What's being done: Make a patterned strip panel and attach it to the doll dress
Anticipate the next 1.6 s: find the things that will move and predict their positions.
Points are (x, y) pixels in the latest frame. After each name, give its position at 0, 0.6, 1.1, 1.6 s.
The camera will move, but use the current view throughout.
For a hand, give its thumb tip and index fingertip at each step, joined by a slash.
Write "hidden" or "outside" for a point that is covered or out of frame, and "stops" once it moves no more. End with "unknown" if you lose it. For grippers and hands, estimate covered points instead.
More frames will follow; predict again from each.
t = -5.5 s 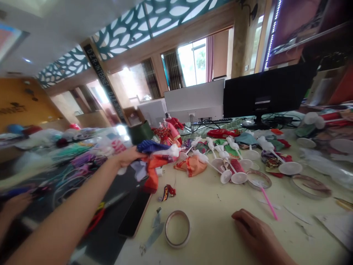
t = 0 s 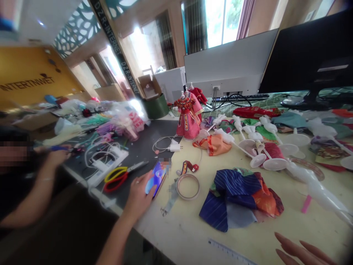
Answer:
white miniature dress form on stand: (320, 193) (320, 193) (320, 193) outside
clear plastic sleeve: (328, 200) (328, 200) (328, 200) outside
left hand: (154, 185)/(153, 172) (156, 155)/(155, 146) (213, 209)/(219, 197) (207, 195)/(211, 192)

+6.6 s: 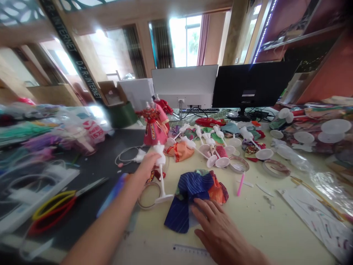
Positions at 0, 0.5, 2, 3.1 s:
left hand: (162, 153)/(162, 156) (184, 179)/(184, 181) (110, 193)/(113, 190) (108, 202)/(116, 190)
right hand: (200, 224)/(191, 208) (209, 206)/(202, 198) (242, 163)/(246, 166) (243, 164)/(242, 161)

